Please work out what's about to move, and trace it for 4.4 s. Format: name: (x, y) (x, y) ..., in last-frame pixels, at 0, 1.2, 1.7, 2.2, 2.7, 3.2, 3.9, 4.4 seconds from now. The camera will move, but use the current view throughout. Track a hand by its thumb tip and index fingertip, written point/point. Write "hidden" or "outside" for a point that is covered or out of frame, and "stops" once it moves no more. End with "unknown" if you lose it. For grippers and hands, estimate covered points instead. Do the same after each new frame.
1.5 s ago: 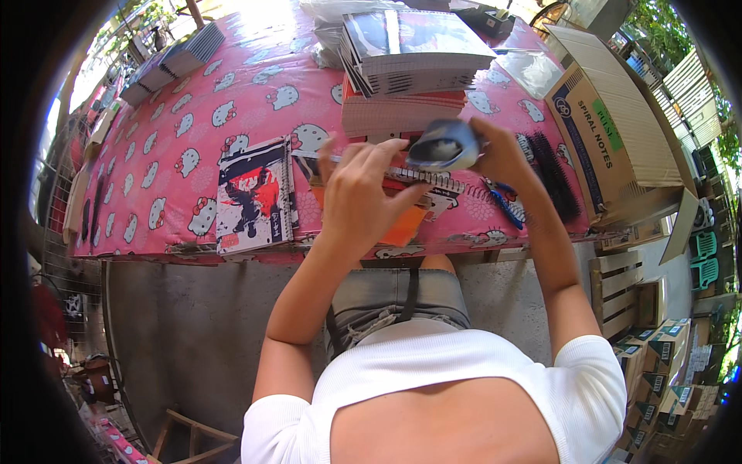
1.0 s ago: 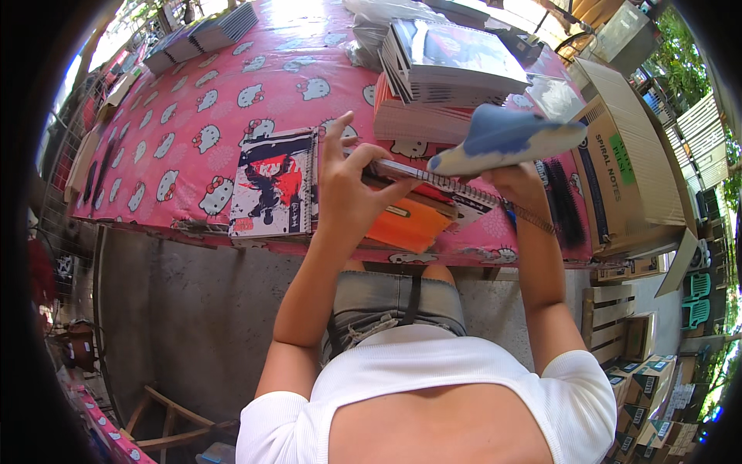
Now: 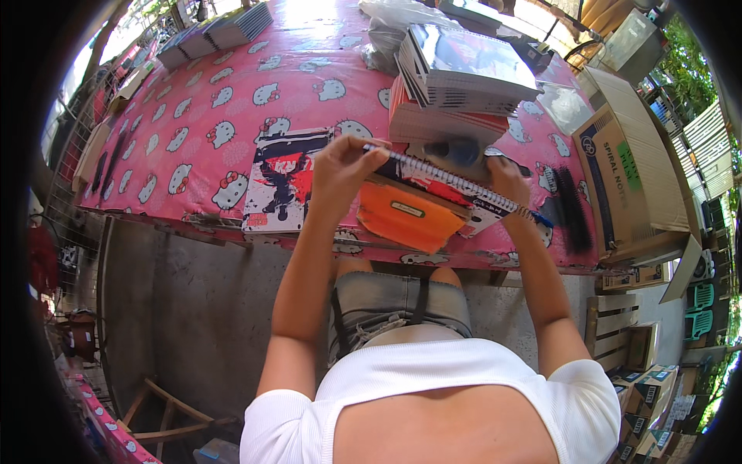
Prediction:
blue-handled pliers: (538, 218) (516, 216) (516, 224) stops
ninja-print notebook: (438, 188) (342, 154) (290, 170) stops
ninja-print notebook: (470, 57) (470, 57) (468, 55) (462, 158) (430, 183) (419, 173) (422, 182) (419, 182)
left hand: (381, 150)/(376, 132) (296, 198)/(282, 215) (258, 174)/(233, 177) (401, 141)/(397, 120) (399, 196)/(350, 149) (481, 196)/(481, 143) (482, 202)/(477, 187) (476, 204)/(472, 189)
right hand: (470, 190)/(478, 157) (505, 229)/(506, 216) (465, 85)/(472, 61) (495, 198)/(510, 175) (463, 244)/(501, 204) (544, 182)/(543, 170) (499, 213)/(500, 207) (495, 209)/(505, 192)

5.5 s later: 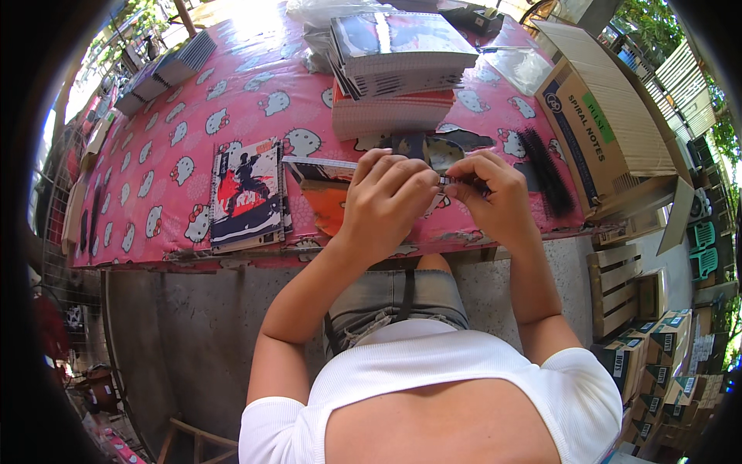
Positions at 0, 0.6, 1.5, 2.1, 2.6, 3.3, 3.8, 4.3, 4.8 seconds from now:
blue slide sandal: (423, 150) (423, 150) (460, 141) (386, 131) (401, 107) (421, 136) (430, 150) stops
blue-handled pliers: (484, 198) (484, 198) (484, 198) (484, 198) (484, 198) (479, 189) (435, 250) (434, 264) (482, 191)
ninja-print notebook: (359, 177) (361, 180) (380, 186) (388, 181) (380, 180) (315, 161) (353, 184) (356, 181) (173, 176)
black spiral coil: (461, 181) (445, 185) (436, 179) (421, 175) (404, 172) (408, 186) (411, 196) (413, 193) hidden
left hand: (432, 187)/(433, 172) (420, 190)/(414, 178) (407, 183)/(388, 167) (368, 175)/(335, 157) (325, 169)/(304, 145) (282, 166)/(259, 161) (394, 243)/(391, 231) (392, 242)/(393, 233) (85, 216)/(78, 218)
right hand: (451, 182)/(456, 167) (436, 190)/(442, 172) (471, 157)/(462, 127) (411, 154)/(400, 122) (403, 147)/(382, 116) (469, 194)/(475, 165) (435, 272)/(440, 234) (438, 271)/(428, 263) (477, 186)/(488, 167)

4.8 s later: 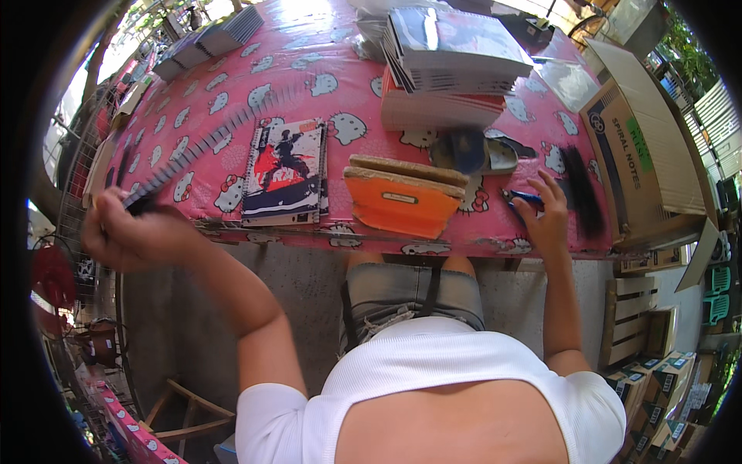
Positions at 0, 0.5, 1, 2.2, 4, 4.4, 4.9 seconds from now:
blue slide sandal: (473, 153) (473, 153) (473, 153) (473, 153) (562, 161) (521, 143) (437, 124)
ninja-print notebook: (215, 142) (268, 175) stops
ninja-print notebook: (457, 35) (457, 32) (448, 129) (412, 167) (410, 171) (427, 175) (437, 170)
black spiral coil: hidden hidden hidden (511, 188) (486, 185) (491, 183) (464, 167)
left hand: (115, 169)/(107, 170) (309, 109)/(295, 102) (377, 116)/(371, 94) (470, 188)/(471, 154) (462, 189)/(446, 168) (438, 175)/(421, 153) (411, 169)/(386, 142)
right hand: (517, 195)/(529, 178) (455, 54)/(450, 37) (497, 172)/(503, 154) (510, 188)/(509, 170) (509, 166)/(511, 126) (490, 158)/(485, 127) (453, 148)/(444, 118)

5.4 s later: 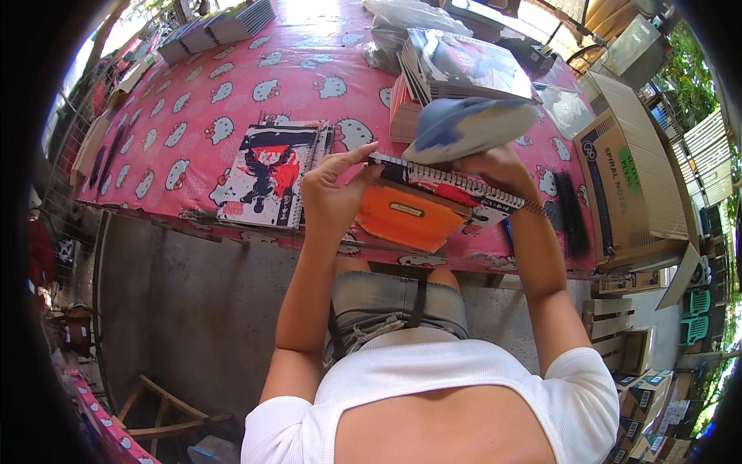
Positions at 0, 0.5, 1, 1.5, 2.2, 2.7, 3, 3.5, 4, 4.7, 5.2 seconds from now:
blue slide sandal: (471, 129) (479, 164) stops
blue-handled pliers: (508, 232) (509, 216) (461, 254) (507, 212) (517, 220) stops
ninja-print notebook: (446, 188) (400, 141) (384, 176) (290, 156) (280, 172) stops
ninja-print notebook: (470, 64) (470, 64) (470, 64) (470, 64) (430, 150) (429, 182) (412, 178) (401, 171) (409, 176) (409, 179) (403, 180)
black spiral coil: hidden hidden hidden hidden hidden hidden hidden (563, 181) (516, 198) (510, 200) (487, 197)
left hand: (374, 171)/(371, 143) (341, 142)/(297, 131) (425, 232)/(434, 225) (215, 188)/(213, 201) (382, 125)/(371, 103) (389, 181)/(339, 120) (375, 181)/(325, 138) (486, 194)/(492, 157) (483, 192)/(481, 179) (472, 193)/(467, 179) (474, 203)/(467, 191)
right hand: (449, 161)/(430, 119) (503, 220)/(522, 195) (458, 259)/(466, 232) (503, 216)/(515, 201) (499, 186)/(506, 173) (461, 230)/(468, 202) (500, 204)/(517, 175) (555, 184)/(566, 182) (502, 204)/(506, 180) (498, 198)/(506, 181) (488, 196)/(494, 187)

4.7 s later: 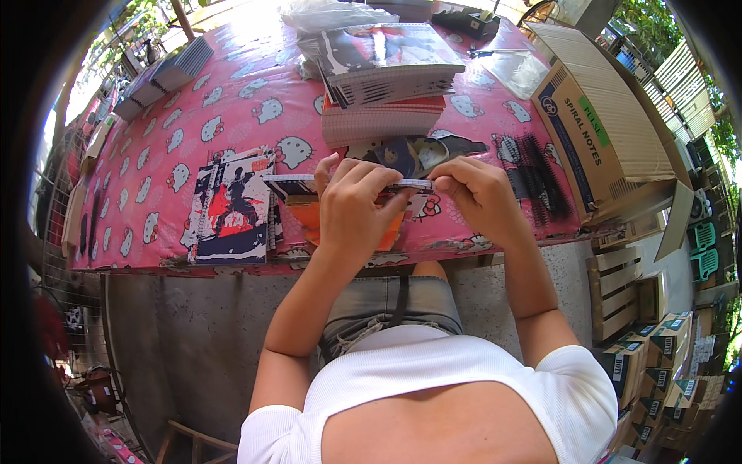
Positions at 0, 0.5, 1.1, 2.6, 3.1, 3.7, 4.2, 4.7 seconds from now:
blue slide sandal: (408, 154) (408, 154) (478, 153) (359, 131) hidden hidden (380, 157) (380, 157)
ninja-print notebook: (345, 188) (340, 190) (358, 192) (378, 178) (378, 171) (359, 288) (334, 302) (308, 241)
black spiral coil: (446, 186) (420, 189) (426, 188) (387, 174) (381, 161) (342, 180) (272, 246) hidden
left hand: (404, 189)/(394, 176) (408, 198)/(396, 188) (397, 197)/(376, 184) (301, 174)/(286, 153) (309, 159)/(301, 141) (319, 191)/(327, 179) (315, 261)/(304, 245) (226, 176)/(242, 159)
right hand: (433, 187)/(437, 167) (421, 188)/(426, 177) (440, 163)/(437, 138) (357, 159)/(338, 131) (437, 116)/(431, 103) (353, 194)/(331, 165) (334, 255)/(344, 251) (300, 190)/(270, 167)

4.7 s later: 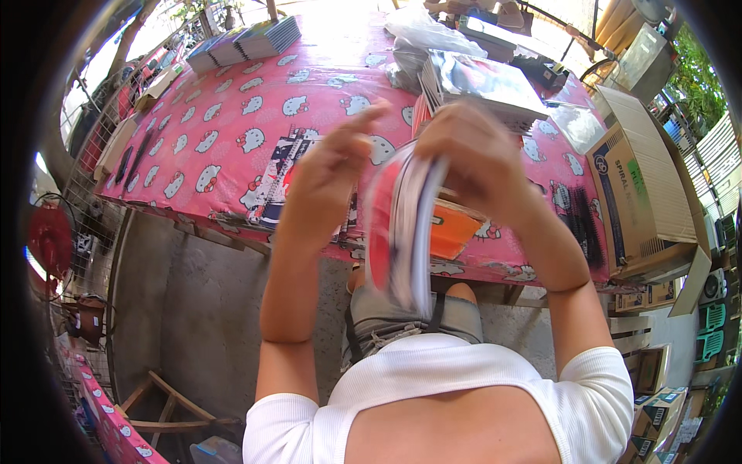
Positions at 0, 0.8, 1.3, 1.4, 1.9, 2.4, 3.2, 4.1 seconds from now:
ninja-print notebook: (403, 226) (326, 177) stops
ninja-print notebook: (487, 84) (474, 110) (495, 152) (473, 177) (451, 188) (451, 188) (436, 187) (433, 190)
black spiral coil: hidden hidden hidden hidden hidden (532, 193) (524, 206) (513, 209)
left hand: (375, 141)/(384, 133) (381, 102)/(399, 113) (434, 125)/(427, 95) (422, 154)/(414, 120) (402, 190)/(364, 121) (513, 327)/(535, 278) (496, 205)/(492, 197) (484, 209)/(481, 196)
right hand: (428, 177)/(417, 148) (468, 145)/(458, 133) (506, 207)/(518, 190) (485, 230)/(495, 208) (553, 199)/(561, 191) (548, 197)/(550, 184) (521, 206)/(517, 198) (508, 208)/(513, 196)

